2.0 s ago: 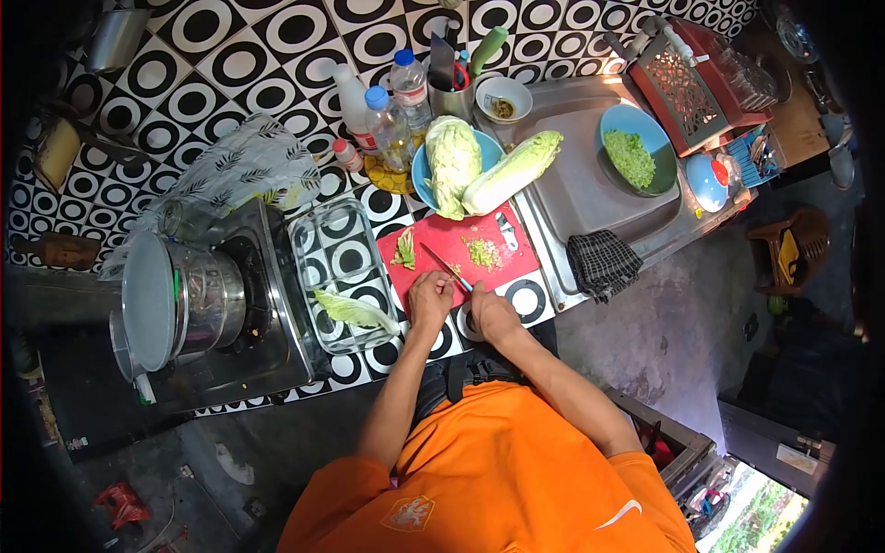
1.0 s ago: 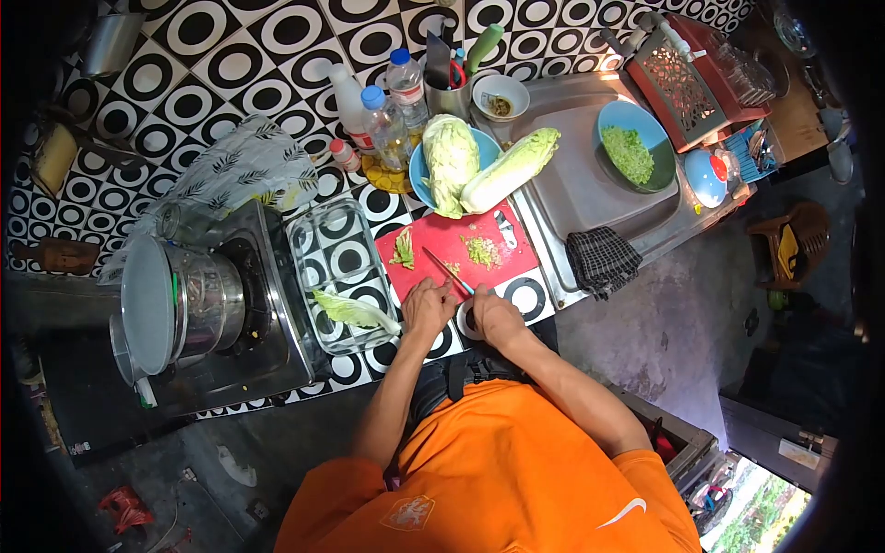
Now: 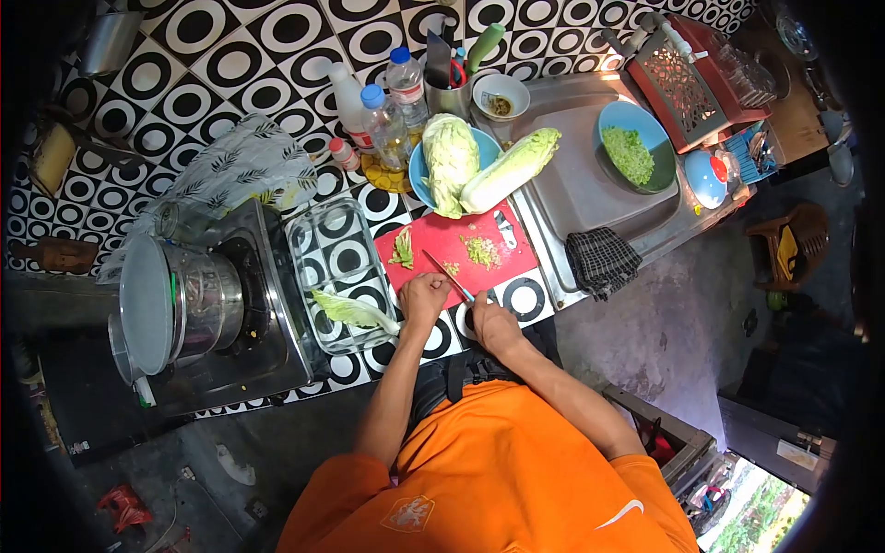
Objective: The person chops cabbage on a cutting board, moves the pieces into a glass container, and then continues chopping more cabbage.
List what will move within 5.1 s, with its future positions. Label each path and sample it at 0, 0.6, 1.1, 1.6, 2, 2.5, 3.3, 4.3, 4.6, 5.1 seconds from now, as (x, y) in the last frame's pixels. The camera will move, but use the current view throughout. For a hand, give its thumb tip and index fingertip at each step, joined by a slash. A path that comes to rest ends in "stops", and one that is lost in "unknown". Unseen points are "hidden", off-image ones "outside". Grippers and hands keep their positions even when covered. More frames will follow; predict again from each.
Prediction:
kitchen knife with light blue handle: (459, 286) (456, 280) (456, 285) (470, 280) (471, 286) (495, 286) (499, 291) (514, 297) (522, 294) (497, 289)
left hand: (445, 283)/(441, 279) (444, 281)/(439, 280) (442, 281)/(439, 279) (449, 295)/(446, 279) (428, 283)/(425, 268) (469, 309)/(473, 263) (469, 305)/(469, 259) (458, 297)/(466, 264) (461, 286)/(462, 253) (417, 280)/(459, 274)
right hand: (481, 313)/(484, 306) (478, 308)/(482, 295) (480, 312)/(483, 306) (484, 319)/(493, 306) (486, 317)/(496, 309) (496, 302)/(502, 309) (501, 308)/(502, 322) (537, 326)/(538, 299) (544, 323)/(545, 309) (508, 315)/(510, 313)

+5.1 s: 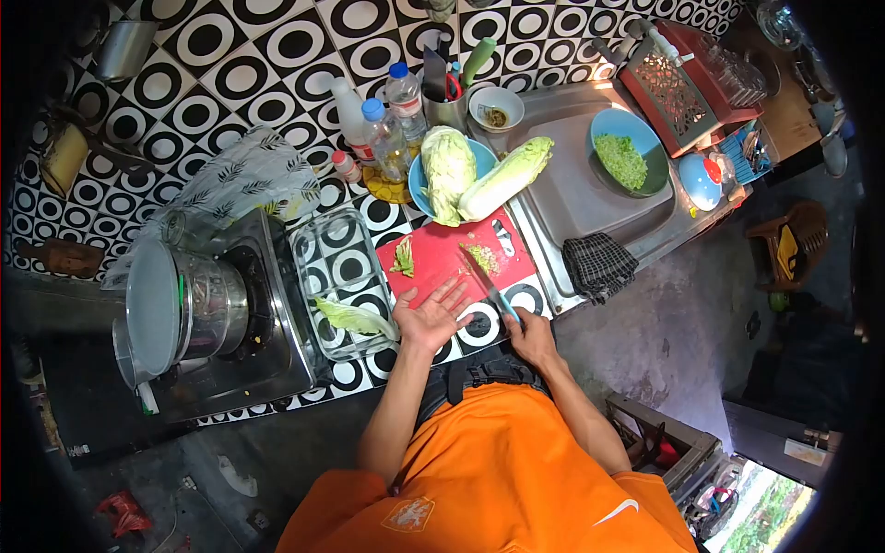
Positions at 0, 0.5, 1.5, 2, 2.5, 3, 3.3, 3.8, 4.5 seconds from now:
kitchen knife with light blue handle: (495, 294) (498, 294) (489, 302) (483, 300) (485, 296) (493, 293) (485, 296) (478, 290) (471, 288)
thin strips of cabbage leaf: hidden hidden hidden hidden (405, 251) (411, 247) (442, 280) (451, 276) (454, 278)
left hand: (417, 285)/(458, 280) (450, 294)/(452, 276) (439, 286)/(468, 271) (422, 278)/(428, 270) (408, 260)/(399, 243) (410, 255)/(407, 246) (437, 293)/(432, 279) (453, 285)/(452, 277) (451, 286)/(450, 282)
right hand: (507, 319)/(508, 318) (518, 321)/(519, 320) (507, 325)/(508, 324) (503, 324)/(506, 322) (505, 321)/(508, 317) (513, 321)/(513, 317) (502, 319)/(507, 317) (493, 317)/(503, 314) (484, 326)/(494, 311)

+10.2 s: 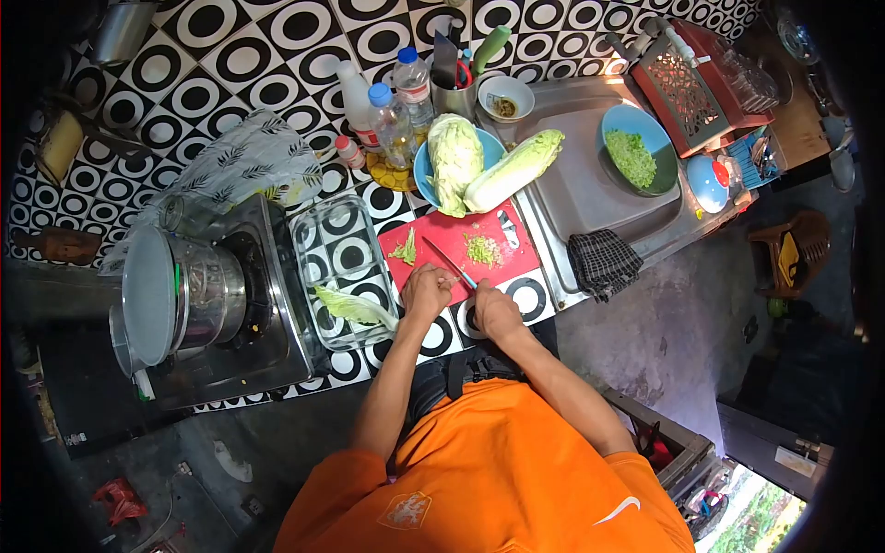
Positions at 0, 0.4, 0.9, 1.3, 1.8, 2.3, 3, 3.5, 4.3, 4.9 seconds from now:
right hand: (482, 304)/(486, 294) (483, 313)/(489, 305) (480, 311)/(489, 296) (484, 315)/(491, 303) (486, 316)/(493, 304) (482, 308)/(486, 297) (476, 326)/(488, 308) (485, 306)/(497, 301) (483, 308)/(488, 297) (482, 321)/(491, 302)

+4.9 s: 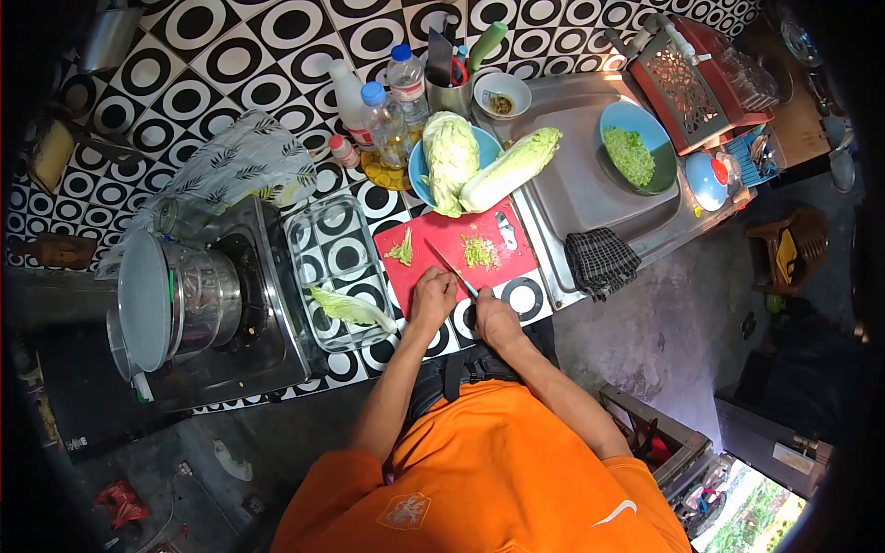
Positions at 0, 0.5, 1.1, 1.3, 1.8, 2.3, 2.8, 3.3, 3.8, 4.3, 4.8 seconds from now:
right hand: (479, 321)/(488, 302) (485, 315)/(495, 301) (476, 323)/(488, 303) (477, 318)/(486, 301) (479, 314)/(485, 299) (478, 306)/(481, 297) (482, 313)/(485, 303) (476, 302)/(479, 291) (472, 315)/(481, 302) stops

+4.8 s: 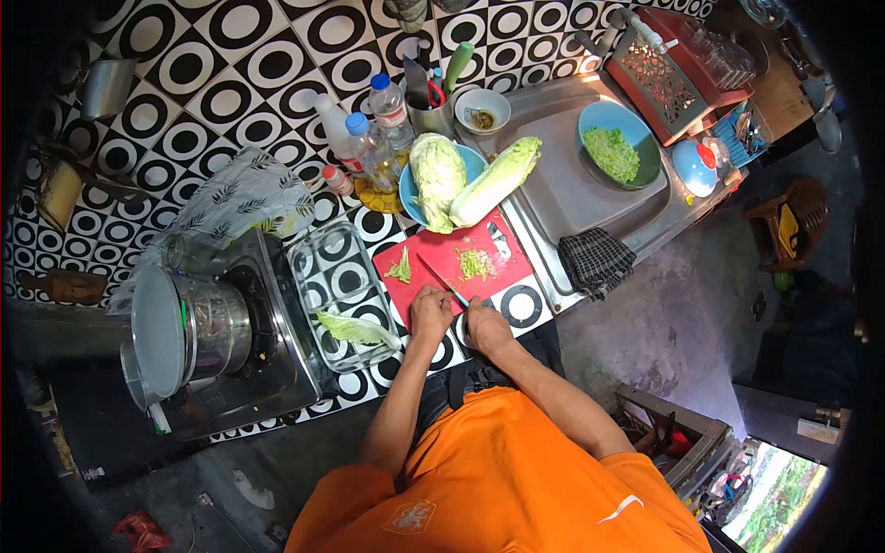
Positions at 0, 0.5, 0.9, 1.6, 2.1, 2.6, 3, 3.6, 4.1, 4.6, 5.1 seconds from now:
kitchen knife with light blue handle: (454, 292) (454, 291) (450, 289) (451, 290) (454, 293) (450, 287) (453, 295) (455, 295) (452, 290) (453, 298) (474, 296)
left hand: (445, 299)/(448, 293) (443, 296)/(443, 295) (443, 298)/(448, 292) (445, 296)/(446, 294) (441, 295)/(443, 292) (444, 296)/(442, 292) (444, 296)/(443, 293) (444, 296)/(441, 292) (450, 307)/(447, 306) (447, 306)/(444, 299) (463, 338)/(471, 300)

